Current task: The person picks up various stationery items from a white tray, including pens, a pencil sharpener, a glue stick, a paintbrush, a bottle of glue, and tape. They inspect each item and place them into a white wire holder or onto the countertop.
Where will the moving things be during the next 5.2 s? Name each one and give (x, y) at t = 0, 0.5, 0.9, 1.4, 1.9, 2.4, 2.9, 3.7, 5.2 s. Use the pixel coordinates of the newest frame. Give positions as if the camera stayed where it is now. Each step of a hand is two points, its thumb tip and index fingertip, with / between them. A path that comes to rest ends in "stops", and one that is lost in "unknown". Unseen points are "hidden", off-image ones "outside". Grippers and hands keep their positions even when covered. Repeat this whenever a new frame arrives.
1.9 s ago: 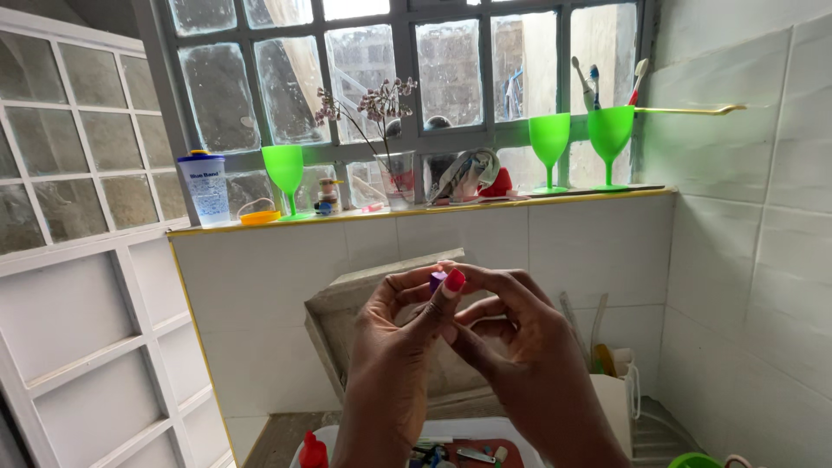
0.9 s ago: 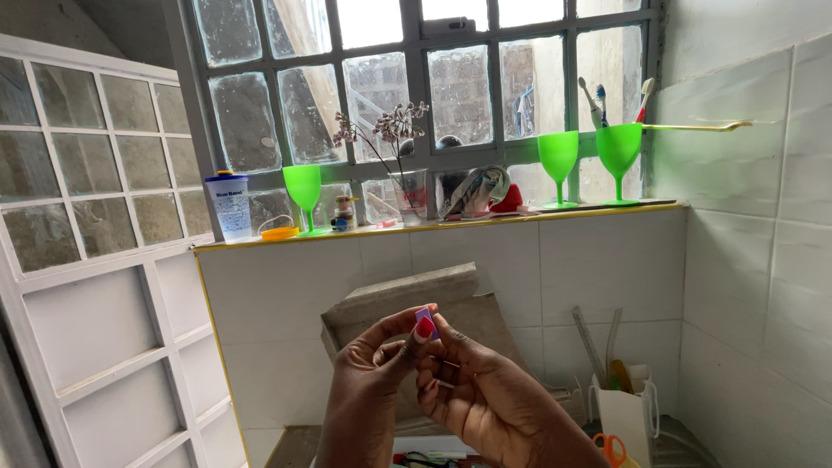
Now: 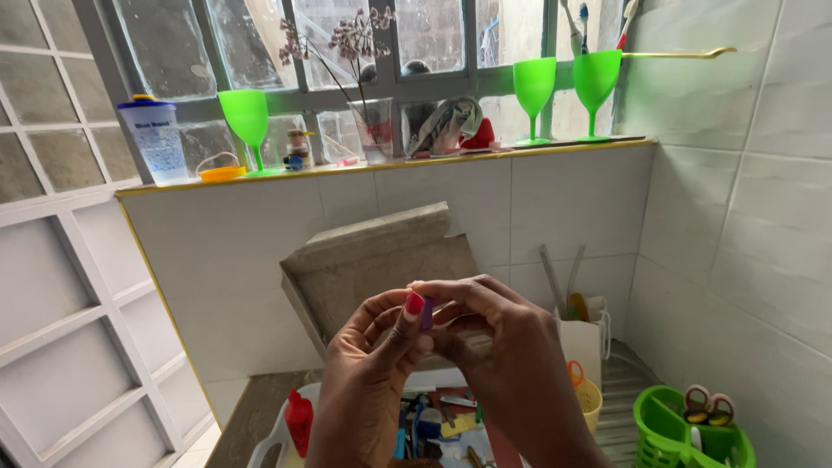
purple pencil sharpener: (425, 313) (484, 381) outside outside outside outside outside hidden hidden
white correction fluid bottle: hidden hidden hidden outside outside outside outside hidden (458, 423)
left hand: (413, 311)/(412, 301) (466, 382)/(458, 364) outside outside outside outside outside (402, 453)/(397, 421) (433, 417)/(436, 406)
right hand: (426, 340)/(417, 286) (491, 428)/(471, 355) outside outside outside outside outside (487, 443)/(494, 409) (468, 403)/(455, 414)

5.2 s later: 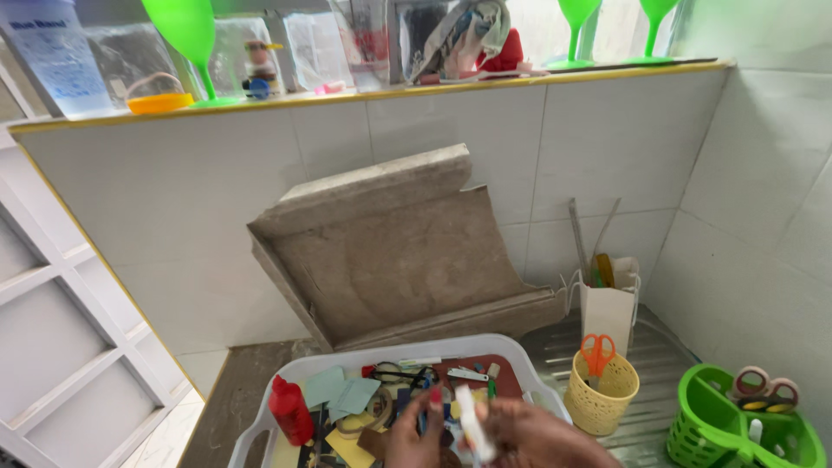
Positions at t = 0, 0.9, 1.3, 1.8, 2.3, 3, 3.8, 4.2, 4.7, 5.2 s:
white correction fluid bottle: (473, 425) (421, 302) (439, 286) (442, 285) (484, 299) (622, 207) (655, 176) (629, 215) (612, 254) hidden
left hand: (438, 405)/(440, 390) (406, 291)/(416, 269) (401, 286)/(434, 258) (399, 282)/(429, 262) (436, 284)/(493, 271) (595, 220)/(592, 216) (617, 232)/(608, 213) (601, 316)/(598, 283) (598, 330)/(592, 315) (604, 321)/(599, 305)
right hand: (485, 401)/(467, 411) (470, 287)/(423, 331) (463, 309)/(441, 287) (454, 342)/(459, 257) (489, 257)/(464, 219) (608, 179)/(633, 191) (635, 168)/(654, 176) (616, 206)/(634, 212) (605, 248)/(615, 248) (596, 306)/(597, 284)

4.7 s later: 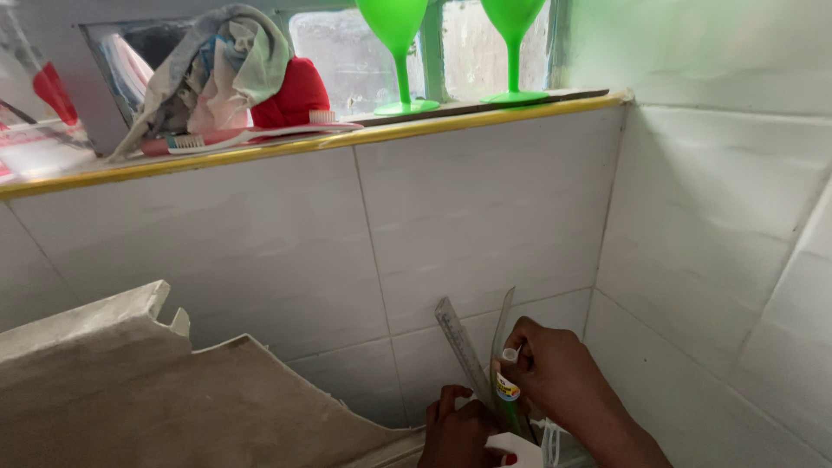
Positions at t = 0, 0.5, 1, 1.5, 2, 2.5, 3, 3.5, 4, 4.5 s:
left hand: (509, 467)/(502, 435) outside/(504, 434) (515, 466)/(509, 437) (421, 438)/(427, 378) outside outside outside outside unknown
right hand: (497, 365)/(514, 358) (505, 424)/(508, 382) (496, 417)/(512, 420) (455, 350)/(461, 330) outside/(222, 436) outside outside outside outside unknown

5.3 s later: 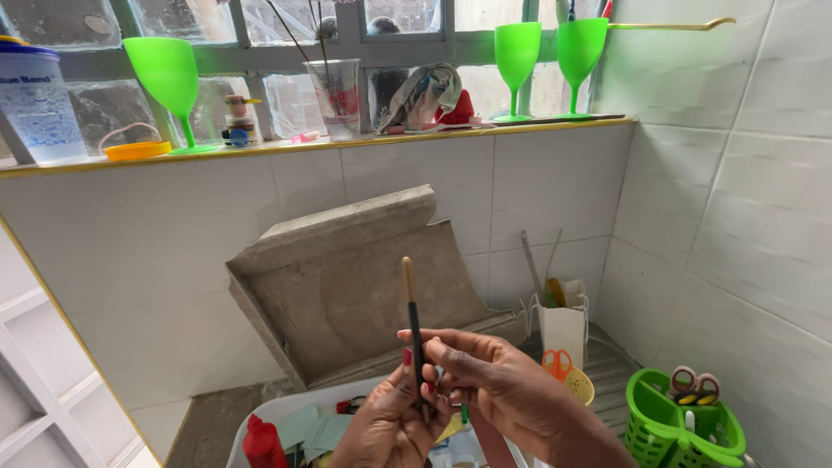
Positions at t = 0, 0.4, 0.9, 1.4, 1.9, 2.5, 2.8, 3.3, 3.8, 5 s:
black pen with gold cap: (415, 333) (503, 332) (696, 454) outside outside outside outside outside hidden hidden
left hand: (407, 363)/(429, 356) (504, 384)/(521, 370) outside outside outside outside outside outside (356, 449)/(317, 396) (300, 415)/(241, 398)
right hand: (441, 344)/(410, 341) (533, 347)/(509, 352) outside outside outside outside outside outside/(674, 459) (508, 347)/(492, 327) (350, 401)/(351, 378)

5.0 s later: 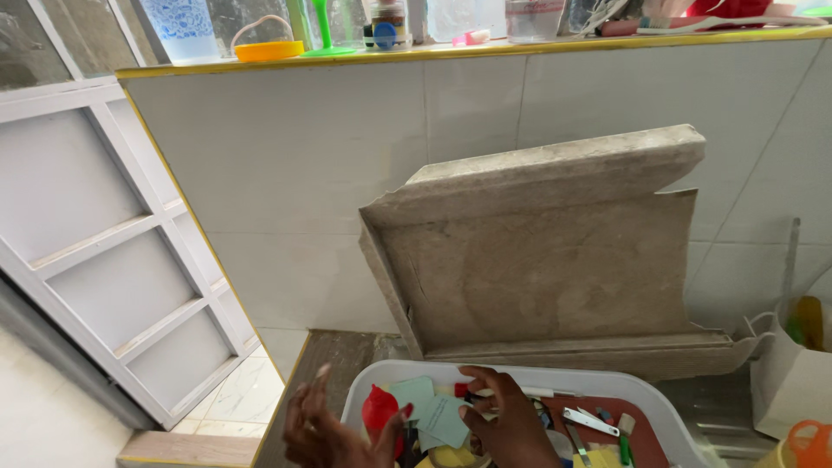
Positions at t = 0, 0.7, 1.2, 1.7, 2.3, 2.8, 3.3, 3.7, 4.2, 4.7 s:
red Pritt glue bottle: (382, 419) (366, 418) (437, 390) (540, 348) outside hidden hidden hidden hidden outside
left hand: (402, 414)/(337, 380) (403, 414)/(350, 386) (398, 350)/(422, 336) (458, 283)/(572, 254) (792, 453)/(793, 389) unknown
right hand: (465, 411)/(468, 377) (453, 425)/(456, 382) (497, 406)/(449, 386) (653, 455)/(564, 325) outside outside unknown

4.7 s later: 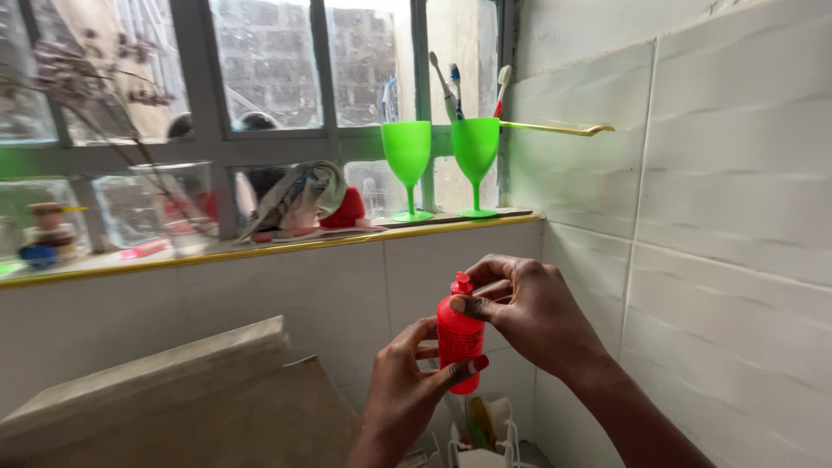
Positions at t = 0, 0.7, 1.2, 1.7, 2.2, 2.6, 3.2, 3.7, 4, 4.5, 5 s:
red Pritt glue bottle: (460, 335) (495, 381) (497, 437) (500, 439) (497, 442) (495, 395) outside outside outside outside outside
left hand: (482, 362)/(457, 323) (491, 418)/(486, 394) (498, 452)/(482, 444) outside/(491, 459) outside/(487, 463) (464, 439)/(466, 429) outside outside outside outside outside
right hand: (454, 302)/(464, 289) (488, 360)/(496, 352) (497, 431)/(498, 418) (501, 431)/(502, 418) (494, 437)/(499, 425) (507, 387)/(518, 377) (504, 467)/(518, 453) outside/(524, 460) outside outside outside

